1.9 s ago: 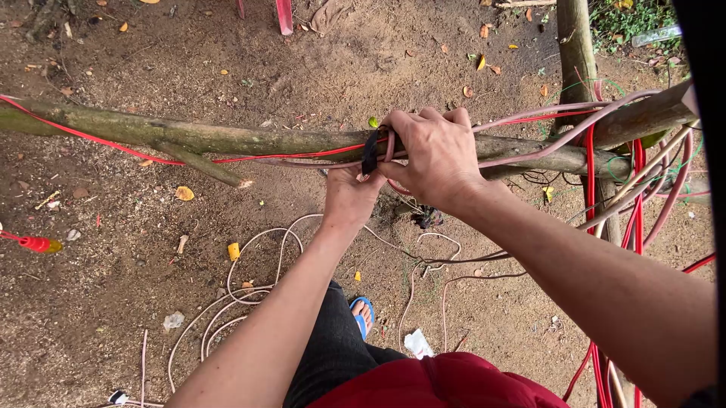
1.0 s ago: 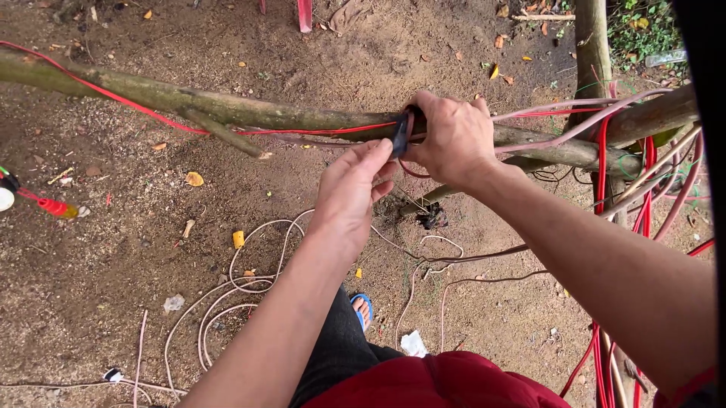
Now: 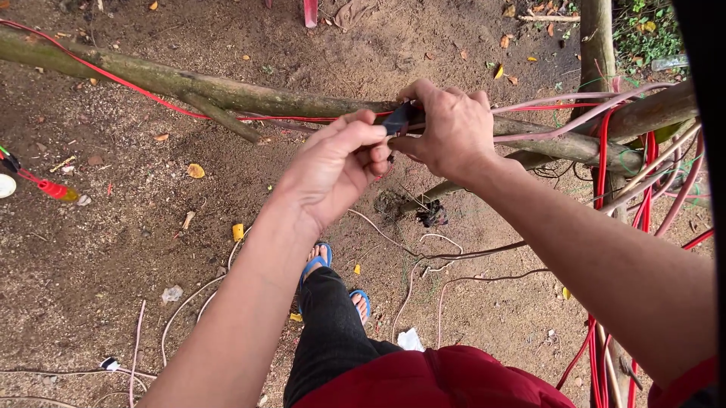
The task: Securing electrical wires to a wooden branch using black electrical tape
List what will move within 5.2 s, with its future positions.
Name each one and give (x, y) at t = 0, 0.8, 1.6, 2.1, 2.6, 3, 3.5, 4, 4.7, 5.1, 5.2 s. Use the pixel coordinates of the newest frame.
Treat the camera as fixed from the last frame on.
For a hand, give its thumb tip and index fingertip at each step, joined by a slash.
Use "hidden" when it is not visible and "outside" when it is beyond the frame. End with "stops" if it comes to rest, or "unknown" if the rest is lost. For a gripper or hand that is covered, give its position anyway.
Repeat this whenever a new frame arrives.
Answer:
strip of black electrical tape: (398, 119) (391, 132) (400, 120) stops
pink cable with red connector: (406, 131) (403, 154) (403, 154) (393, 155) (396, 163) (395, 163) (397, 159) stops
left hand: (384, 131)/(377, 117) (370, 165)/(370, 150) (380, 144)/(384, 135) (382, 138)/(385, 130) (387, 136)/(388, 139) (385, 140)/(381, 137) (389, 132)/(385, 130) (386, 138)/(380, 127) (376, 144)/(371, 135) (378, 138)/(370, 125) (377, 137)/(369, 123)
right hand: (396, 146)/(404, 104) (399, 147)/(403, 103) (391, 150)/(402, 104) (385, 144)/(401, 105) (381, 136)/(402, 106) stops

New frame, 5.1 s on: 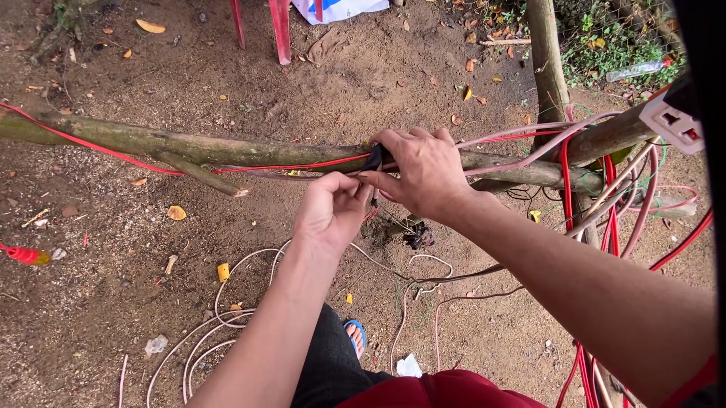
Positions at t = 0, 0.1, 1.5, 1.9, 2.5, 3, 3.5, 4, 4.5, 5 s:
left hand: (357, 177)/(348, 164) (356, 176)/(347, 162) (321, 159)/(329, 181) (320, 143)/(335, 168) (326, 135)/(332, 149) (326, 132)/(328, 144) (335, 143)/(333, 159) (336, 140)/(336, 152) (315, 123)/(328, 152) (318, 119)/(333, 142)

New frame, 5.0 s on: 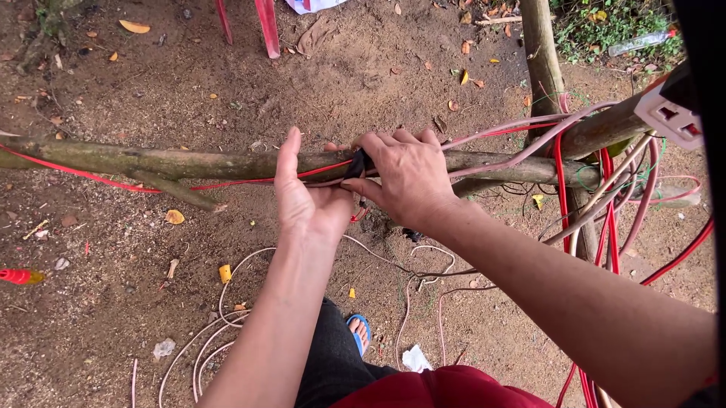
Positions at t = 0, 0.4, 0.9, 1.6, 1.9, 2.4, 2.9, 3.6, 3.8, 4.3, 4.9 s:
pink cable with red connector: (363, 202) (362, 203) (364, 211) stops
left hand: (295, 127)/(315, 148) (287, 131)/(310, 153) (291, 133)/(311, 151) (297, 151)/(322, 181) (291, 143)/(322, 173) (293, 132)/(323, 157) (286, 139)/(320, 165) (274, 142)/(313, 168) (266, 184)/(303, 210) (291, 323)/(296, 319) outside
right hand: (345, 185)/(357, 149) (345, 186)/(357, 149) (347, 192)/(356, 140) (350, 181)/(371, 148) (346, 184)/(367, 149) (345, 192)/(368, 147) (353, 187)/(368, 147) (349, 178)/(377, 140) (372, 188)/(389, 147) (416, 301)/(411, 277) outside

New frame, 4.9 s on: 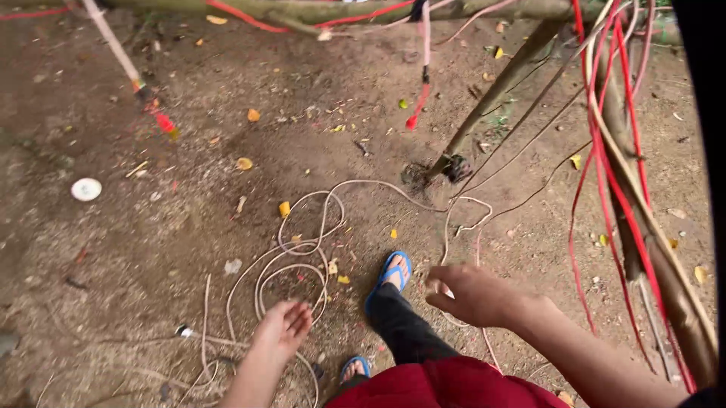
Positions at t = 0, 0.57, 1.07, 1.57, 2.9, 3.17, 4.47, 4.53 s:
left hand: (298, 301)/(301, 304) outside outside outside unknown
right hand: (428, 295)/(429, 288) (473, 384)/(473, 383) (476, 405)/(476, 403) outside (580, 371)/(583, 363) outside outside outside

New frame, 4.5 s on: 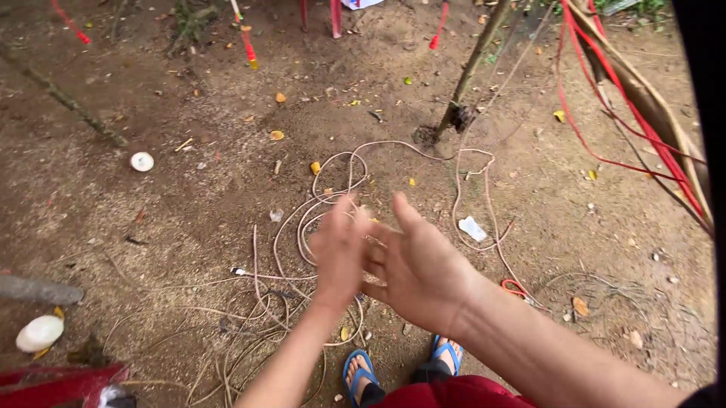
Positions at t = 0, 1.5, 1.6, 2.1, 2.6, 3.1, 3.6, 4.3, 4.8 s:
left hand: (359, 211)/(357, 194) (383, 302)/(373, 286) (383, 290)/(374, 273) (432, 168)/(419, 165) (416, 138)/(404, 139) (367, 133)/(355, 136) (358, 118)/(350, 119) (334, 97)/(327, 101) (177, 103)/(180, 106)
right hand: (397, 194)/(336, 220) (677, 121)/(624, 129) (682, 100)/(634, 111) unknown

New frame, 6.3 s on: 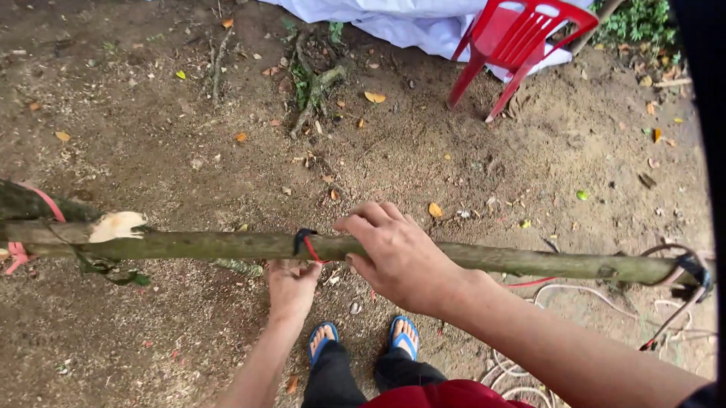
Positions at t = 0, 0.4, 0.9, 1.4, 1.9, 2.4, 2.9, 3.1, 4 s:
thin red wire with red connector: (316, 260) (320, 263) (319, 267) (312, 264) (303, 260) (306, 278) (304, 261) (309, 265) (310, 264)
left hand: (319, 263)/(301, 242) (297, 259)/(297, 250) (317, 249)/(314, 243) (308, 250)/(303, 250) (279, 259)/(283, 256) (264, 308)/(268, 301) (265, 274)/(269, 265) (287, 255)/(290, 252) (308, 236)/(311, 245)
right hand: (348, 257)/(337, 232) (300, 256)/(294, 220) (297, 260)/(290, 229) (302, 257)/(293, 229) (303, 253)/(295, 236) (307, 243)/(299, 228) (308, 247)/(299, 232) (308, 246)/(301, 232) (322, 240)/(305, 234)

